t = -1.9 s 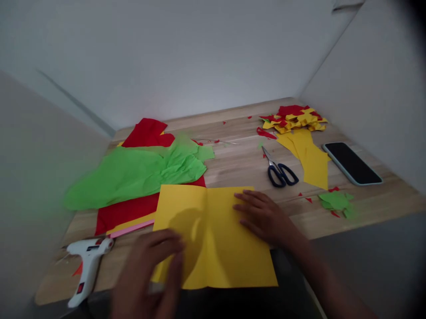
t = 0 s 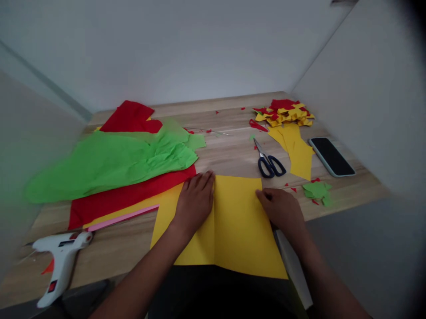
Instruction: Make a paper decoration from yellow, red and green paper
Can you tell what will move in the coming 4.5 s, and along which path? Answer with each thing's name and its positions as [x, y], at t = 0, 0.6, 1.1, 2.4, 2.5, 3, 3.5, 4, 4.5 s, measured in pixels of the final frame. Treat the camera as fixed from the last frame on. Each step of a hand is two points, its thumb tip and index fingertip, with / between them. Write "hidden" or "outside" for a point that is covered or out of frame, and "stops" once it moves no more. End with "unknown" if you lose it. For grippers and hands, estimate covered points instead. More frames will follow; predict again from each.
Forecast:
right hand: [259, 192]/[262, 206] [259, 190]/[262, 206] [257, 199]/[260, 214] [260, 210]/[262, 224] [261, 208]/[262, 222] [261, 210]/[266, 229] [262, 217]/[269, 238] [263, 222]/[273, 244] [267, 223]/[277, 245]

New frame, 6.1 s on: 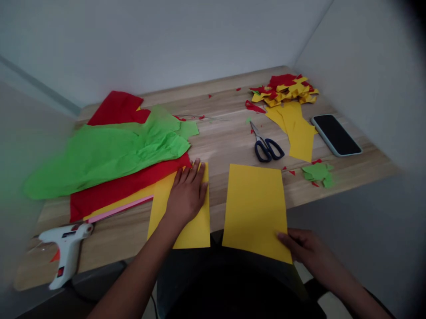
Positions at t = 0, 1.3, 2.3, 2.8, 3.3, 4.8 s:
yellow paper half-sheet: hidden [243, 205] [203, 126] [196, 140] [204, 151] [208, 150]
yellow paper half-sheet: [181, 210] [102, 165] [100, 171] stops
left hand: [205, 182]/[203, 164] [52, 176]/[28, 158] [193, 115]/[196, 113] [181, 113]/[190, 115] [199, 126]/[197, 124] [209, 136]/[208, 129]

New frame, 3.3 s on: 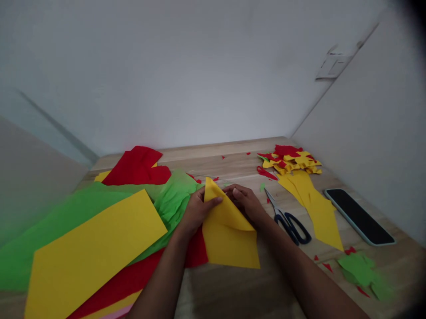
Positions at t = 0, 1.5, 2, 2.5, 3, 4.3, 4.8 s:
yellow paper half-sheet: [228, 229] [231, 225] [233, 222] [229, 227] [234, 210] outside outside
left hand: [224, 199]/[219, 193] [231, 208]/[229, 197] [230, 206]/[227, 195] [227, 197]/[227, 192] [221, 191]/[215, 187] outside/[241, 273] outside/[241, 274]
right hand: [230, 190]/[224, 194] [229, 189]/[230, 191] [234, 183]/[234, 191] [226, 190]/[225, 186] [258, 186]/[238, 183] [275, 318]/[249, 297] outside/[249, 298]

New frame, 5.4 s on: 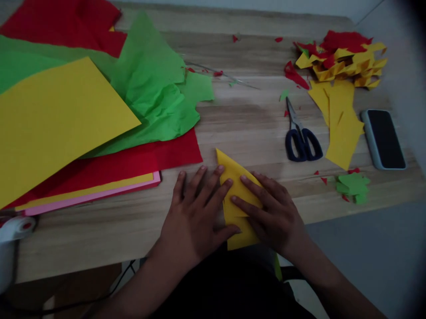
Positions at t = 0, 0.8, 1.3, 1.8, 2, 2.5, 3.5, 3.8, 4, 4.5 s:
yellow paper half-sheet: [240, 204] [239, 202] [239, 202] [239, 203] [239, 202] [255, 200] [264, 318] outside [242, 285] [241, 200]
left hand: [238, 225]/[230, 182] [238, 230]/[231, 182] [237, 230]/[231, 182] [235, 203]/[231, 171] [236, 200]/[229, 168] [218, 183]/[199, 147] [204, 215]/[204, 234] [170, 213]/[172, 251] [196, 218]/[185, 209] [215, 230]/[183, 194]
right hand: [247, 210]/[232, 198] [246, 212]/[230, 201] [244, 214]/[229, 202] [244, 212]/[228, 201] [246, 213]/[228, 202] [278, 191]/[268, 187] [288, 266]/[266, 248] [285, 261]/[257, 256] [289, 240]/[269, 229] [255, 238]/[244, 235]

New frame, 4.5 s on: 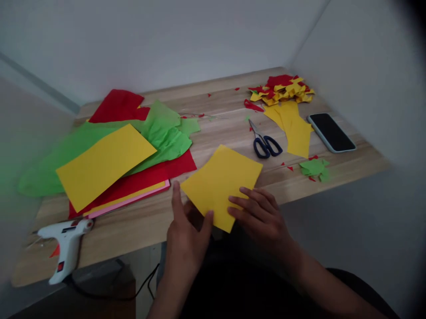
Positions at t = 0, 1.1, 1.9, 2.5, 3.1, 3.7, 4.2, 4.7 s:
yellow paper half-sheet: [222, 187] [225, 175] stops
left hand: [207, 210]/[183, 188] [208, 207]/[215, 195] [233, 220]/[232, 195] [235, 216]/[232, 192] [229, 213]/[230, 193] [235, 226]/[231, 202] [228, 235]/[224, 209] [229, 232]/[227, 207]
right hand: [237, 214]/[227, 211] [226, 172]/[234, 178] [218, 171]/[223, 176] [219, 168]/[223, 174] stops

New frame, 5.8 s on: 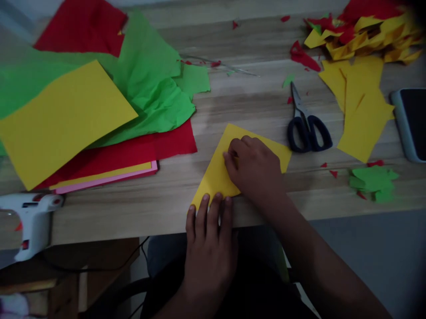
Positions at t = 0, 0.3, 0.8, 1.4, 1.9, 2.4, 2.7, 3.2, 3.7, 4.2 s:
yellow paper half-sheet: [234, 161] [236, 162] [235, 163] [234, 163] [235, 162] [240, 164] [240, 163] [236, 165] [238, 163] [233, 181]
left hand: [236, 228]/[230, 199] [243, 226]/[233, 197] [235, 224]/[234, 196] [235, 224]/[235, 196] [235, 224]/[234, 196] [235, 222]/[235, 197] [227, 226]/[233, 199] [198, 262]/[201, 230] [212, 235]/[219, 208] [198, 229]/[203, 224]
right hand: [229, 152]/[230, 157] [230, 152]/[229, 156] [230, 152]/[229, 154] [230, 151]/[229, 154] [230, 151]/[229, 153] [230, 207]/[222, 187] [235, 215]/[227, 187] [235, 213]/[229, 187] [250, 210]/[245, 183] [244, 228]/[241, 201]

